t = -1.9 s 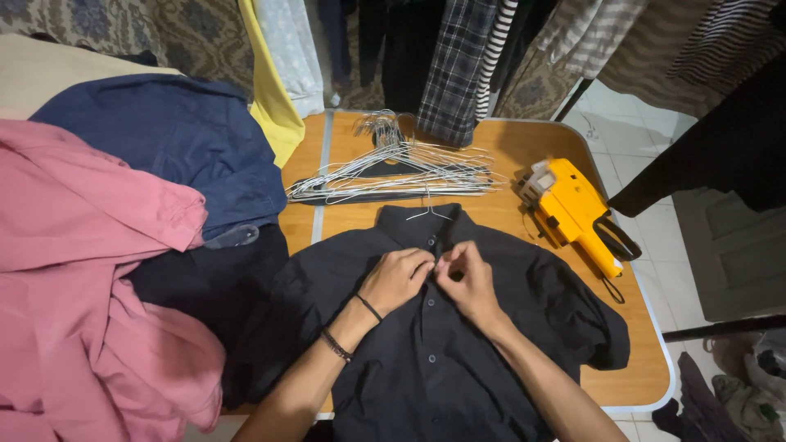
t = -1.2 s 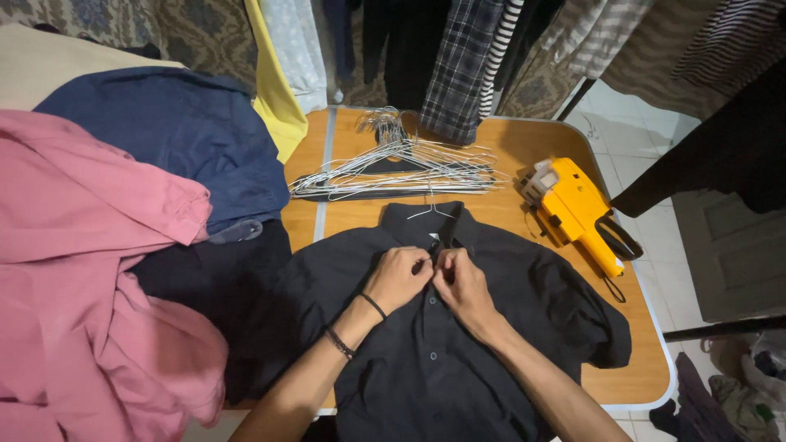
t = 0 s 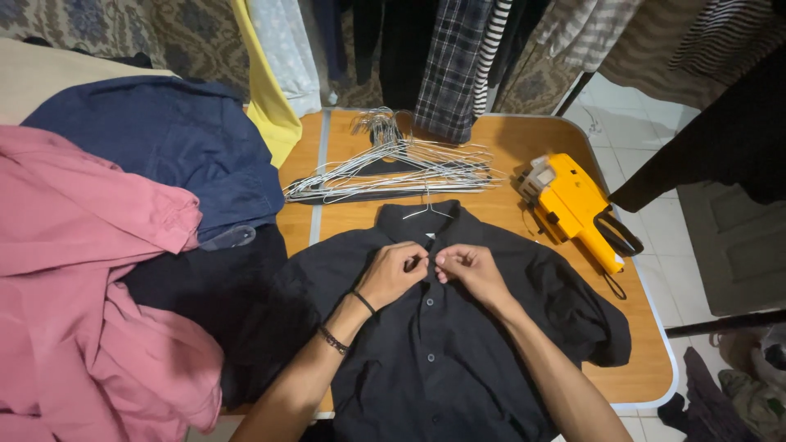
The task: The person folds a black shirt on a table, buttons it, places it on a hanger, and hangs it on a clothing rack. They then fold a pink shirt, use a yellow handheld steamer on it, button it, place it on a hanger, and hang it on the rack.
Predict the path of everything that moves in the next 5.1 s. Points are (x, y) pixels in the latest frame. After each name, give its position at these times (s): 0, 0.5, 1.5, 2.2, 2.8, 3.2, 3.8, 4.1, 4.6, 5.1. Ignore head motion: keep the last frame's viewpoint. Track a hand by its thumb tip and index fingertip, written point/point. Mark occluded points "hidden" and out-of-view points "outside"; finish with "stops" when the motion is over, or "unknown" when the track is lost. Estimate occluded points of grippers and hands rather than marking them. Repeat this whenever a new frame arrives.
left hand: (426, 263)/(422, 262) (410, 261)/(395, 255) (402, 245)/(406, 228) (415, 251)/(405, 231) (409, 237)/(406, 236) (406, 236)/(411, 236) (408, 243)/(410, 245) stops
right hand: (441, 257)/(436, 260) (451, 251)/(451, 248) (426, 257)/(432, 246) (423, 240)/(420, 247) (423, 242)/(414, 242) (419, 244)/(411, 243) (417, 247)/(415, 252) (417, 249)/(414, 251) (419, 247)/(418, 254) (420, 247)/(414, 248)

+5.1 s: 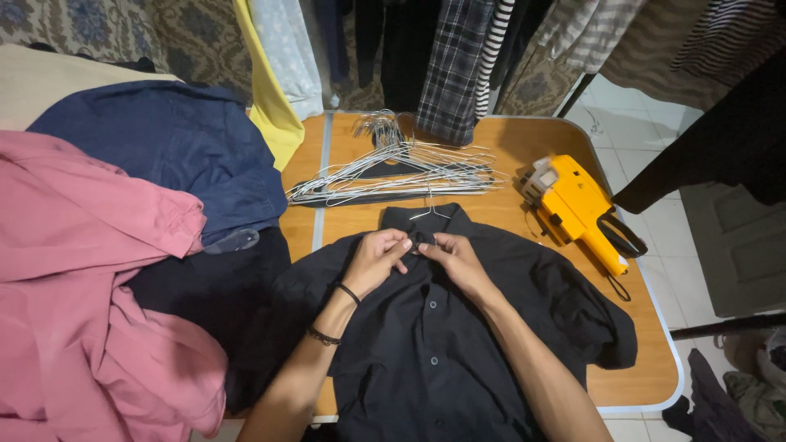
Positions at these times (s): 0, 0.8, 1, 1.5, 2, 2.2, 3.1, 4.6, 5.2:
left hand: (410, 243)/(412, 245) (413, 245)/(415, 245) (415, 246)/(417, 246) (417, 254)/(417, 249) (418, 253)/(409, 249) (420, 248)/(412, 246) (423, 257)/(419, 246) (421, 253)/(419, 248) (419, 245)/(414, 252)

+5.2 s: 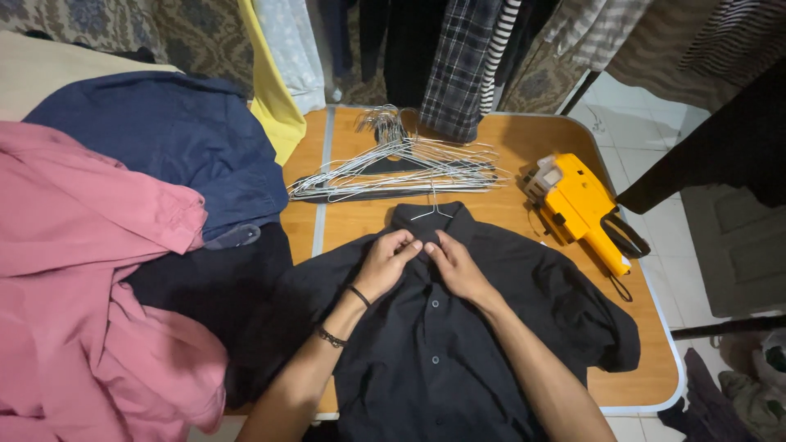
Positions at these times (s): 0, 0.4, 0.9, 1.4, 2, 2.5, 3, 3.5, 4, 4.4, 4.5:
left hand: (420, 244)/(415, 251) (418, 244)/(411, 248) (396, 244)/(401, 227) (424, 264)/(428, 249) (451, 262)/(436, 247) (443, 249)/(433, 241) (441, 248)/(434, 247) (443, 251)/(440, 245) (442, 253)/(438, 244) (438, 252)/(429, 245) (438, 252)/(428, 245)
right hand: (426, 247)/(424, 243) (427, 247)/(427, 245) (475, 229)/(473, 219) (478, 256)/(479, 243) (462, 240)/(465, 238) (457, 240)/(456, 242) (457, 243)/(453, 244) (456, 254)/(455, 254) (449, 251)/(448, 253) stops

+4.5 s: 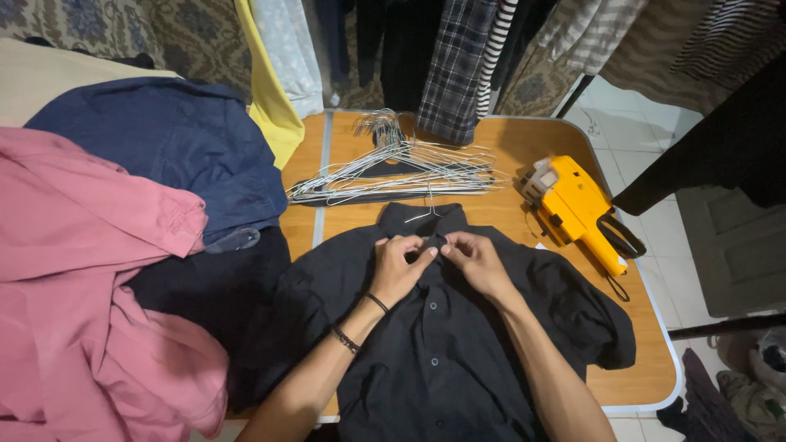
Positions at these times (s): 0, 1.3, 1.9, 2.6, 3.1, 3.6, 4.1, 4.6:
left hand: (434, 253)/(425, 246) (428, 252)/(417, 249) (425, 252)/(414, 244) (424, 248)/(410, 252) (427, 252)/(421, 245) (428, 247)/(415, 245) (425, 251)/(411, 255) (427, 250)/(413, 260)

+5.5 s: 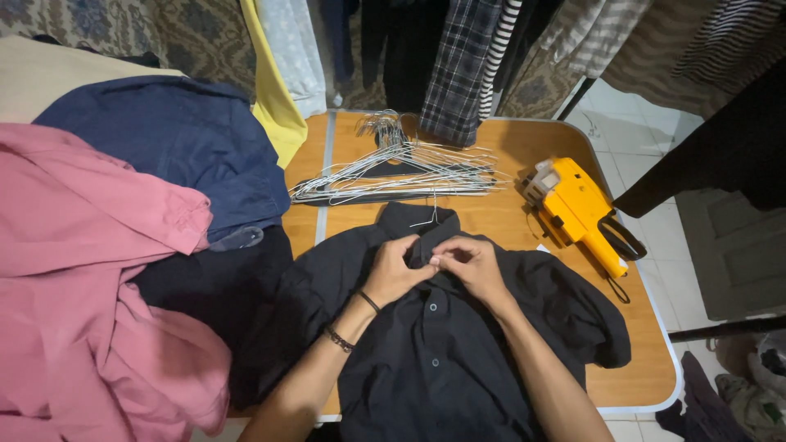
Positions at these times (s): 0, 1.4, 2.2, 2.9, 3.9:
black button-up shirt: (441, 327) (441, 328) (442, 327) (444, 326) (462, 333)
wire hanger: (434, 220) (434, 220) (451, 218) (447, 220) (467, 189)
left hand: (436, 267)/(423, 258) (399, 243)/(382, 210) (394, 239)/(388, 216) (396, 247)/(397, 220) (391, 227)/(398, 183)
right hand: (438, 258)/(436, 253) (451, 244)/(474, 230) (464, 233)/(481, 228) (447, 228)/(449, 217) (530, 230)/(534, 218)

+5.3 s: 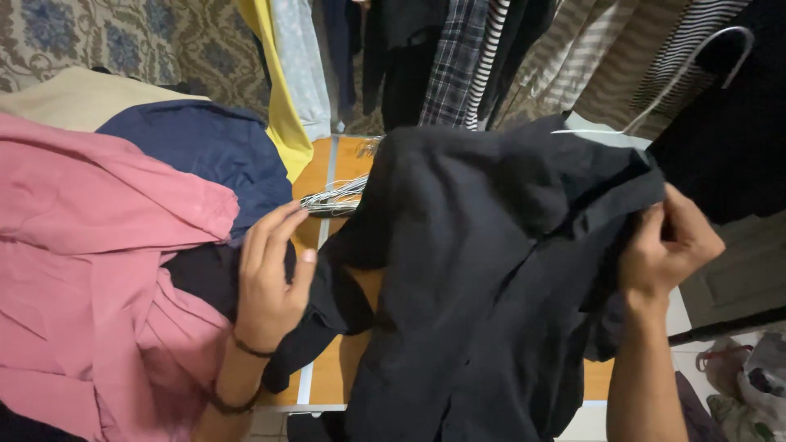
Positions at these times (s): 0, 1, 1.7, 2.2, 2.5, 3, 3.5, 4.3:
black button-up shirt: (479, 282) (463, 326) (466, 342) (488, 271) (468, 287) (448, 305) (436, 290) (448, 180)
wire hanger: (620, 133) (486, 211) (522, 205) (664, 58) (555, 79) (515, 141) (548, 112) outside
left hand: (309, 248)/(303, 213) (398, 224)/(399, 198) (395, 250)/(410, 205) (374, 294)/(376, 244) (394, 330)/(408, 279) (387, 361)/(396, 325) (271, 265)/(310, 234) (290, 239)/(304, 217)
right hand: (660, 196)/(657, 180) (565, 252)/(559, 242) (534, 194)/(530, 200) (734, 44)/(693, 86) (591, 50)/(576, 82) (533, 116)/(529, 125) (572, 70)/(563, 77) outside

